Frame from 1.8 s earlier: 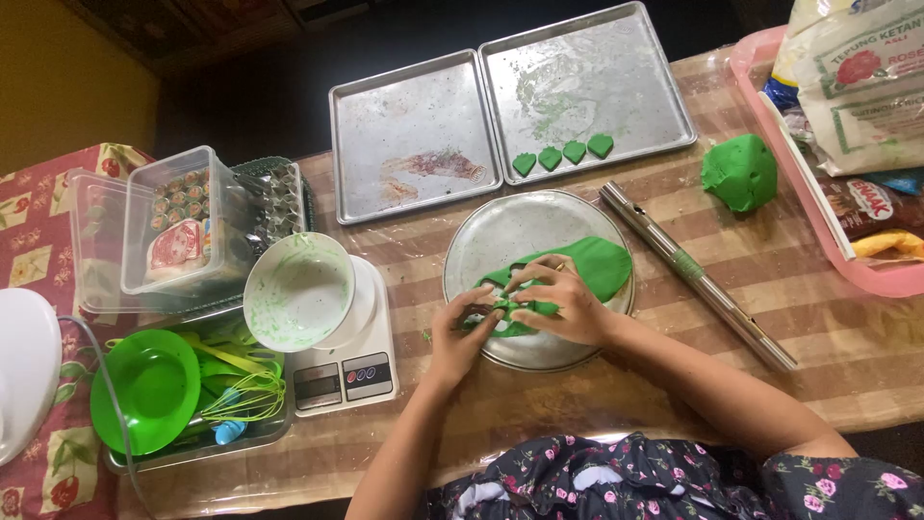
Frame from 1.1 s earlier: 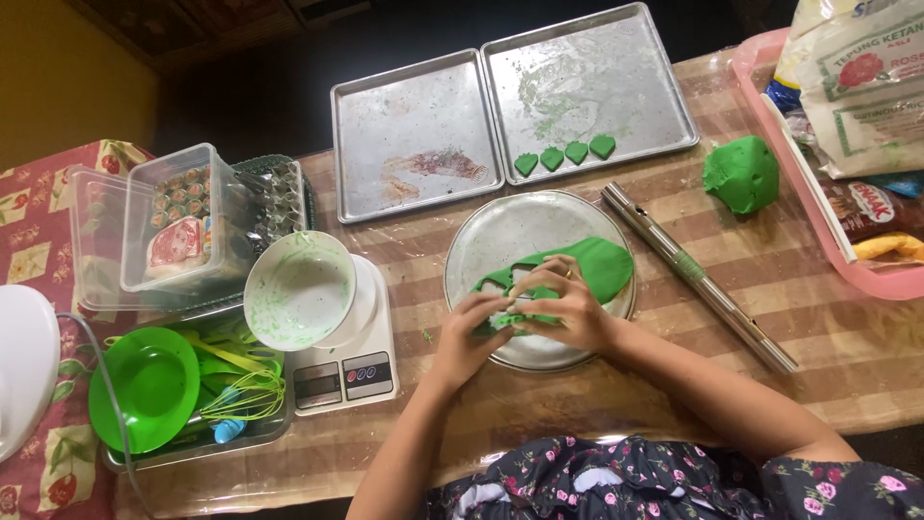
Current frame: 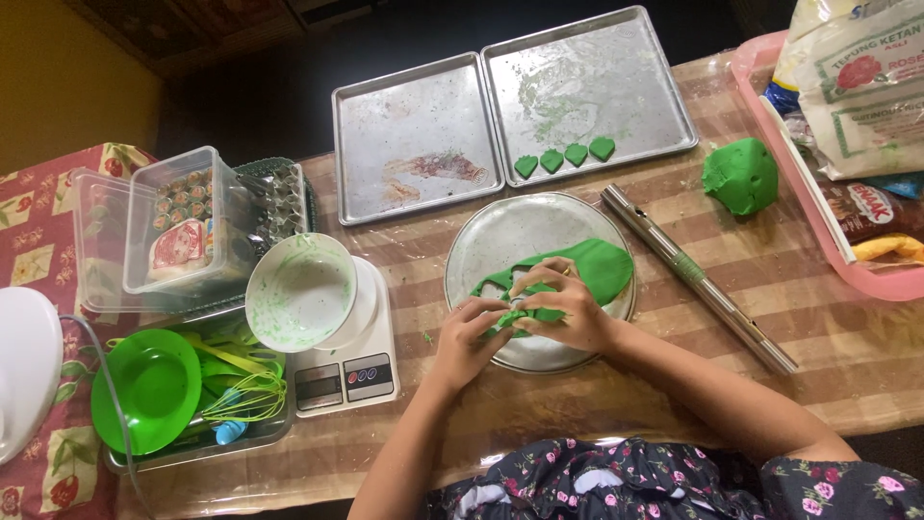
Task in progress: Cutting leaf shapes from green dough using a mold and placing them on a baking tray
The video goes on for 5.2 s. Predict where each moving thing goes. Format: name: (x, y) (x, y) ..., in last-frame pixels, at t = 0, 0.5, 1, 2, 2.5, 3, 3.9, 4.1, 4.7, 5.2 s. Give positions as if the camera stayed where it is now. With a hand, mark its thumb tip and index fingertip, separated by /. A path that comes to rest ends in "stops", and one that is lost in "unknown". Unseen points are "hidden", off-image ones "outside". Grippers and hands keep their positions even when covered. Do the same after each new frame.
small metal leaf-shaped cutter: (514, 306) (515, 303) (510, 303) (515, 301) (523, 297) (551, 306) (554, 295) (553, 303) (542, 310) (542, 311)
green dough leaf cutout: (527, 309) (547, 243) (643, 137) (625, 141) stops
left hand: (515, 326)/(515, 317) (509, 319)/(515, 314) (507, 325)/(512, 319) (483, 298)/(488, 286) (476, 288)/(480, 274) (500, 304)/(507, 290) (515, 321)/(516, 300) (517, 319)/(519, 303) (523, 318)/(522, 308) (525, 317)/(524, 311)
right hand: (511, 324)/(515, 313) (542, 251)/(551, 240) (653, 138)/(656, 120) (619, 148)/(626, 120) (528, 324)/(524, 294) (545, 322)/(541, 293) (554, 309)/(553, 280) (551, 316)/(548, 290) (544, 320)/(543, 299) (549, 319)/(544, 301)

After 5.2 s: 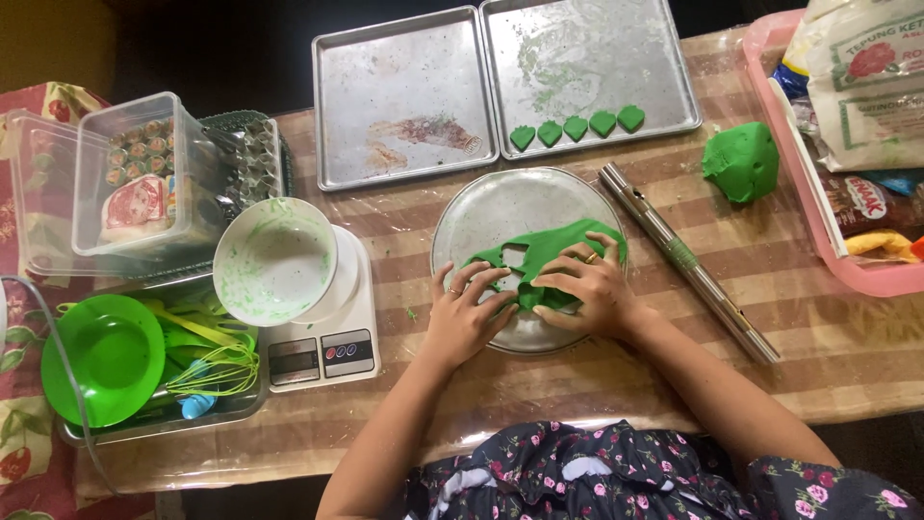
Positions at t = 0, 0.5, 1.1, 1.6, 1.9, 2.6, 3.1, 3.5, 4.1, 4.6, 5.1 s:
left hand: (512, 302)/(512, 295) (516, 302)/(514, 295) (515, 303)/(515, 300) (515, 304)/(516, 300) (515, 305)/(517, 301) (518, 306)/(517, 304) (523, 306)/(518, 302) (523, 309)/(518, 301) (560, 345)/(552, 292) (558, 357)/(551, 290) (553, 361)/(548, 293)
right hand: (538, 304)/(534, 285) (537, 303)/(535, 285) (540, 300)/(534, 286) (540, 298)/(536, 285) (540, 298)/(536, 285) (539, 300)/(540, 287) (535, 299)/(540, 285) (536, 298)/(541, 284) (549, 283)/(540, 270) stops

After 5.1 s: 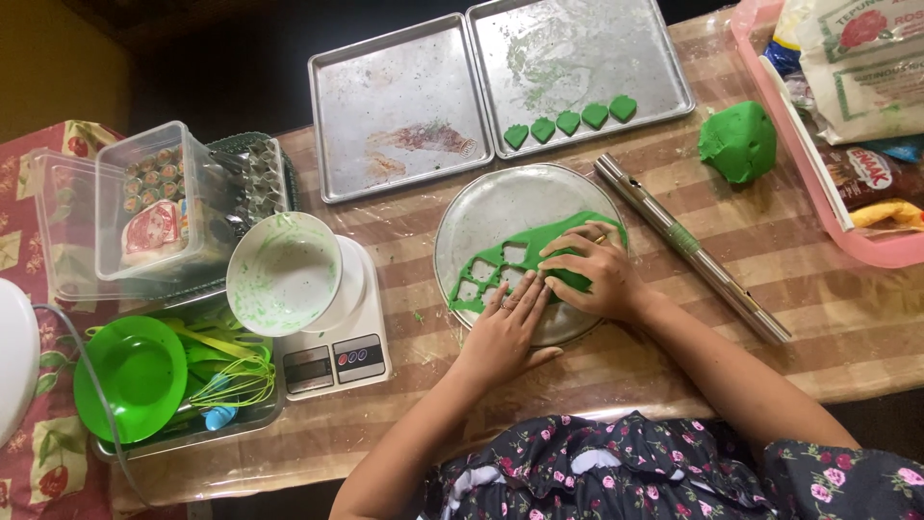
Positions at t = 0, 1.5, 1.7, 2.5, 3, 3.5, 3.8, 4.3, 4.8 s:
left hand: (560, 354)/(550, 286) (561, 343)/(558, 294) (555, 339)/(554, 293) (551, 333)/(547, 287) (552, 332)/(544, 294) (534, 316)/(530, 300) stops
right hand: (548, 278)/(540, 268) (545, 273)/(539, 264) (546, 272)/(538, 263) (545, 272)/(538, 263) (542, 280)/(542, 267) (540, 287)/(538, 279) stops

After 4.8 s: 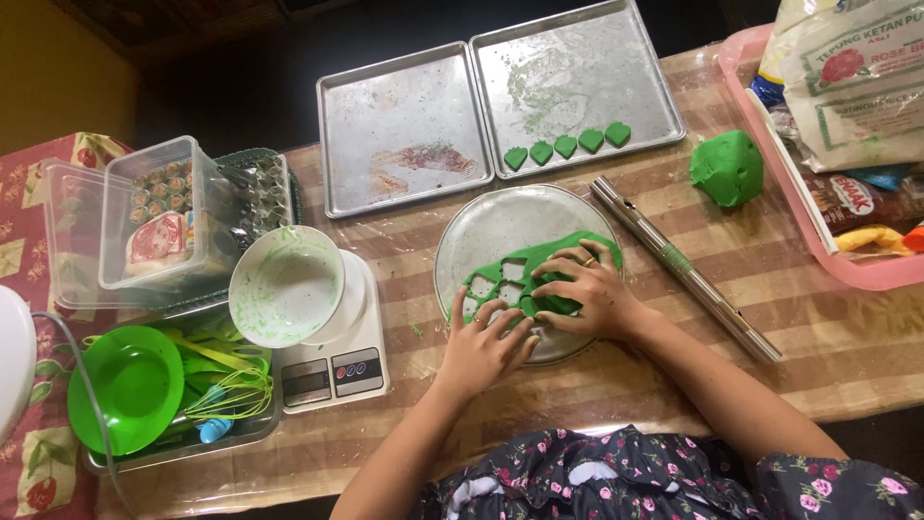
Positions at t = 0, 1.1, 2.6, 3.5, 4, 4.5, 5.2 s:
left hand: (531, 334)/(531, 322) (529, 331)/(528, 321) (524, 332)/(528, 332) (525, 330)/(524, 331) (524, 331)/(522, 328) (523, 328)/(525, 325) (499, 318)/(510, 307)

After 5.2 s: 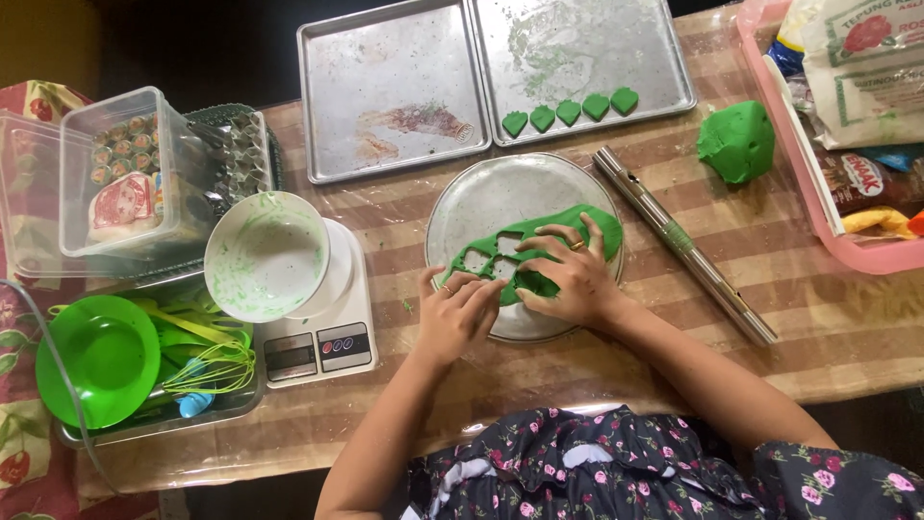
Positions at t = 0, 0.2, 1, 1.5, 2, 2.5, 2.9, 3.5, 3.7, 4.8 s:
left hand: (492, 294)/(504, 282) (492, 293)/(505, 285) (501, 297)/(508, 286) (505, 296)/(511, 289) (516, 304)/(520, 295) (519, 302)/(520, 296) (521, 308)/(525, 284) (534, 327)/(537, 294) (540, 333)/(542, 293) (532, 328)/(529, 271)
right hand: (517, 286)/(522, 271) (518, 284)/(523, 270) (520, 291)/(522, 273) (520, 293)/(521, 274) (533, 291)/(533, 275) (534, 286)/(538, 274) (538, 292)/(550, 290) (543, 287)/(548, 286) (545, 283)/(548, 281) (545, 283)/(537, 280)

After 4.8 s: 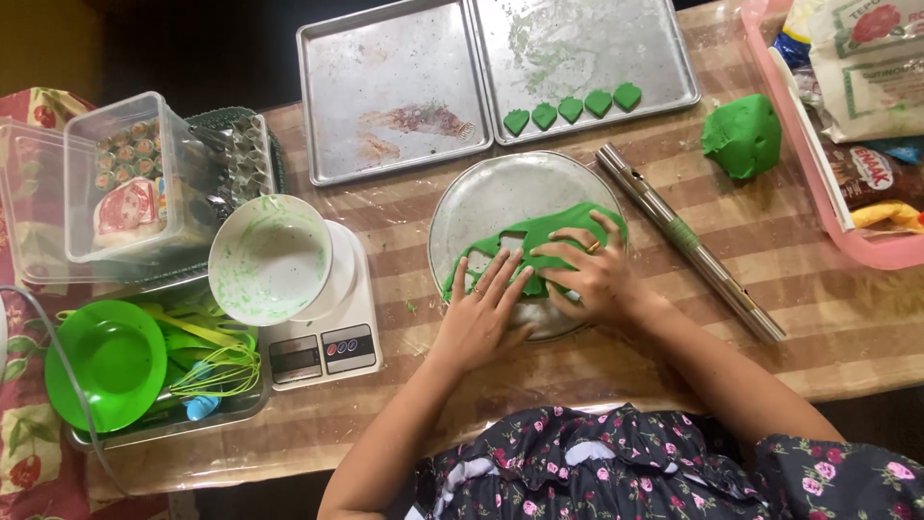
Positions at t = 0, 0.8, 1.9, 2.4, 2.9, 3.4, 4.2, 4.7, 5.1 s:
small metal leaf-shaped cutter: (541, 285) (539, 286) (531, 288) (532, 287) (531, 288) (530, 288) (537, 279) (554, 258) (569, 244)
left hand: (536, 326)/(533, 268) (536, 323)/(535, 268) (532, 323)/(516, 257) (534, 323)/(516, 258) (533, 323)/(515, 259) (532, 321)/(516, 258) (535, 313)/(524, 276) (538, 305)/(525, 271) (537, 301)/(527, 279)
right hand: (549, 281)/(541, 277) (531, 291)/(534, 275) (530, 298)/(532, 276) (532, 298)/(535, 276) (529, 295)/(527, 276) (529, 296)/(529, 275) (535, 294)/(532, 268) (551, 276)/(551, 247) (563, 256)/(568, 230)

